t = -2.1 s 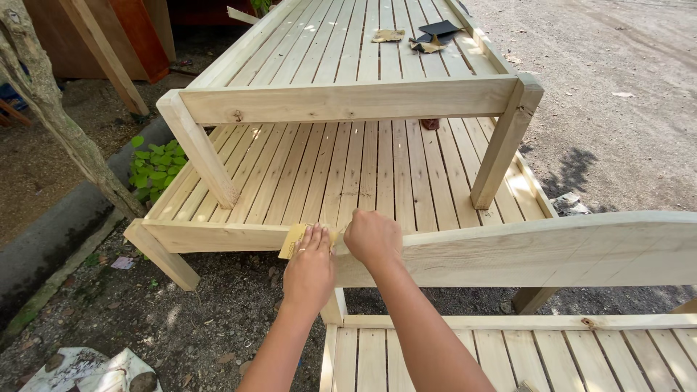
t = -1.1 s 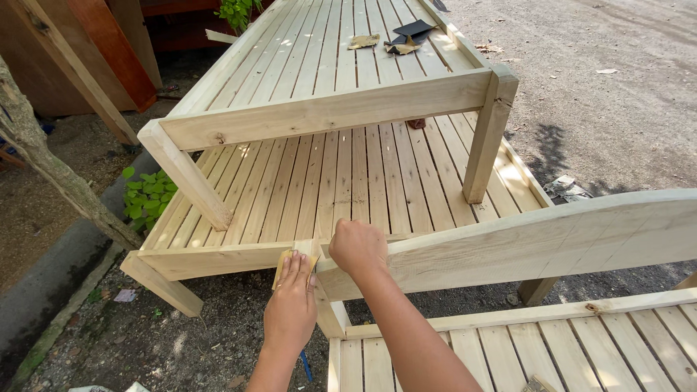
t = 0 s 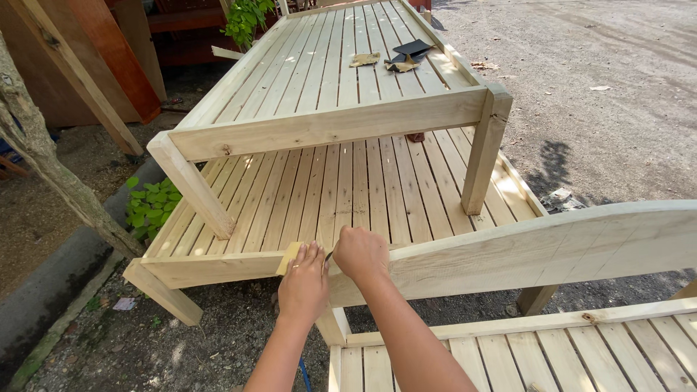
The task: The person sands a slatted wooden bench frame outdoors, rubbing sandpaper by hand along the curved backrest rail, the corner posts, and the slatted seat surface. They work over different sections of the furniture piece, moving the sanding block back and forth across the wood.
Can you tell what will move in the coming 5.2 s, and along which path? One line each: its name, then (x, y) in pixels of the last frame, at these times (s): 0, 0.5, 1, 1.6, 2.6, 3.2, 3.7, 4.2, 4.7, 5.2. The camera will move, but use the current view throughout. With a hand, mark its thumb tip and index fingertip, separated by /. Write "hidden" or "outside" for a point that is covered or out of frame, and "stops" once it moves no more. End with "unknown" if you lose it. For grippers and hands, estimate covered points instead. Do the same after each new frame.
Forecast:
folded sandpaper piece, tan back and black grit: (294, 258) (300, 247) (329, 239) (330, 238) (308, 247) (300, 257) (301, 276) (293, 259) (289, 246) (287, 245)
left hand: (328, 263)/(322, 248) (326, 252)/(321, 242) (330, 246)/(326, 253) (325, 243)/(321, 249) (310, 241)/(304, 231) (317, 277)/(304, 257) (325, 284)/(310, 260) (322, 262)/(313, 242) (319, 243)/(317, 235) (316, 246)/(312, 235)
right hand: (344, 240)/(349, 244) (349, 233)/(349, 221) (349, 235)/(347, 220) (349, 230)/(353, 227) (343, 229)/(348, 232) stops

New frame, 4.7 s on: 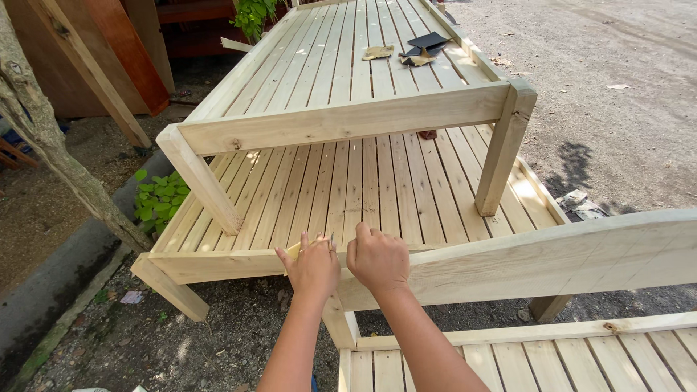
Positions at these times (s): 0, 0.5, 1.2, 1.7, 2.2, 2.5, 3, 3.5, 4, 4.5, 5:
folded sandpaper piece, tan back and black grit: (300, 250) (297, 250) (299, 280) (316, 270) (313, 275) (315, 258) (305, 269) (308, 265) (330, 247) (329, 261) (306, 273)
left hand: (332, 249)/(329, 240) (328, 252)/(324, 240) (325, 288)/(319, 263) (318, 281)/(310, 263) (313, 278)/(310, 262) (315, 265)/(311, 252) (337, 281)/(335, 265) (336, 275)/(334, 259) (331, 246)/(328, 257) (328, 268)/(327, 249) (334, 289)/(320, 263)

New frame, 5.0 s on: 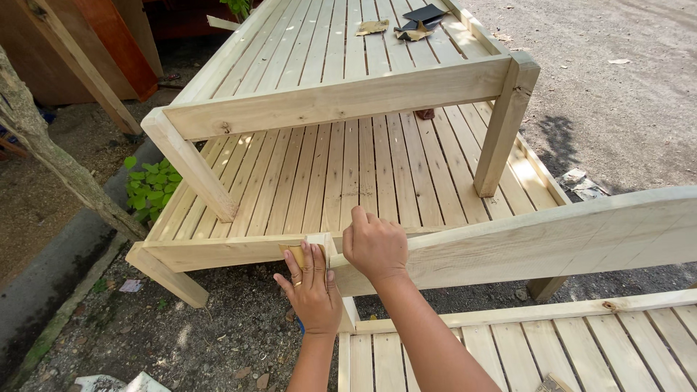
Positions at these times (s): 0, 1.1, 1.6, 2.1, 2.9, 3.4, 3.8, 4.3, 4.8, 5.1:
folded sandpaper piece, tan back and black grit: (301, 256) (390, 237) (451, 269) outside (652, 181) outside outside (625, 183) (677, 180) (587, 191)
left hand: (329, 271)/(315, 245) (426, 257)/(422, 225) (485, 292)/(480, 276) (432, 224)/(427, 206) (543, 165)/(519, 188) (547, 167)/(516, 194) (548, 164)/(517, 194) (546, 167)/(515, 192) (545, 163)/(517, 186) (427, 172)/(409, 151)
right hand: (354, 224)/(359, 225) (510, 216)/(487, 205) (501, 326)/(515, 249) outside (626, 182)/(673, 170) (674, 167)/outside (690, 160)/outside (619, 185)/(656, 164) (649, 179)/(615, 193) (567, 187)/(538, 196)

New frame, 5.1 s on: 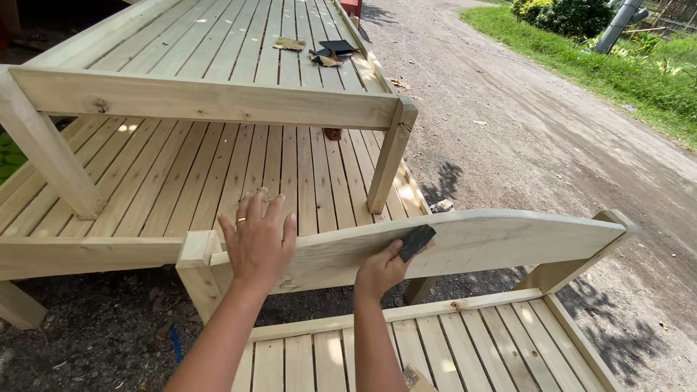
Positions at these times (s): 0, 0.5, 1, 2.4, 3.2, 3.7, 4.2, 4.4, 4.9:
folded sandpaper piece, tan back and black grit: (416, 242) (232, 280) (261, 266) (327, 252) (281, 261) (362, 250) (336, 261) (261, 275) (278, 280)
left hand: (291, 216)/(279, 194) (204, 231)/(193, 231) (197, 217)/(189, 205) (189, 226)/(185, 215) stops
right hand: (402, 238)/(386, 242) (245, 282)/(226, 259) (278, 268)/(260, 255) (342, 258)/(319, 244) (301, 266)/(279, 256) (372, 251)/(351, 239) (346, 265)/(321, 252) (279, 282)/(259, 270) (293, 286)/(273, 272)

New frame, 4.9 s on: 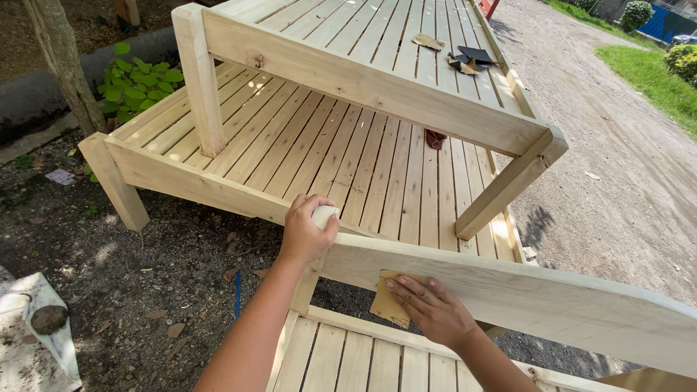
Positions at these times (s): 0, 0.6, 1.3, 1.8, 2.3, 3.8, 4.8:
folded sandpaper piece, tan back and black grit: (394, 297) (327, 291) (281, 297) (303, 277) (300, 280) (367, 315) (417, 336)
left hand: (335, 214)/(331, 203) (332, 213)/(329, 203) (309, 227)/(311, 204) (308, 228)/(309, 203) (309, 225)/(310, 205) (305, 320)/(287, 310) (300, 325)/(287, 318)
right hand: (408, 310)/(391, 288) (347, 304)/(332, 281) (298, 303)/(279, 281) (320, 288)/(302, 267) (312, 301)/(299, 279) (345, 317)/(354, 296) (397, 339)/(396, 319)

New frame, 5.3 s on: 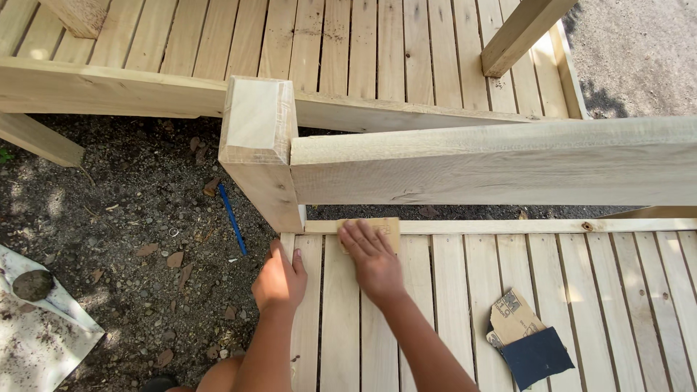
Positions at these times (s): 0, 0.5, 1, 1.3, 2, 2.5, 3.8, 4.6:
folded sandpaper piece, tan back and black grit: (375, 233) (344, 239) (374, 239) (468, 235) (362, 222) (342, 227) (437, 245) (511, 309)
left hand: (298, 254)/(280, 247) (298, 253)/(279, 250) (297, 252)/(278, 247) (297, 251)/(278, 245) (296, 245)/(279, 242) (296, 245)/(279, 241) (301, 264)/(268, 248) (539, 285)/(524, 275)
right hand: (364, 253)/(347, 233) (321, 253)/(316, 230) (342, 249)/(343, 222) (443, 238)/(441, 219) (326, 224)/(323, 208) (313, 243)/(309, 218) (409, 251)/(403, 225) (528, 283)/(505, 282)

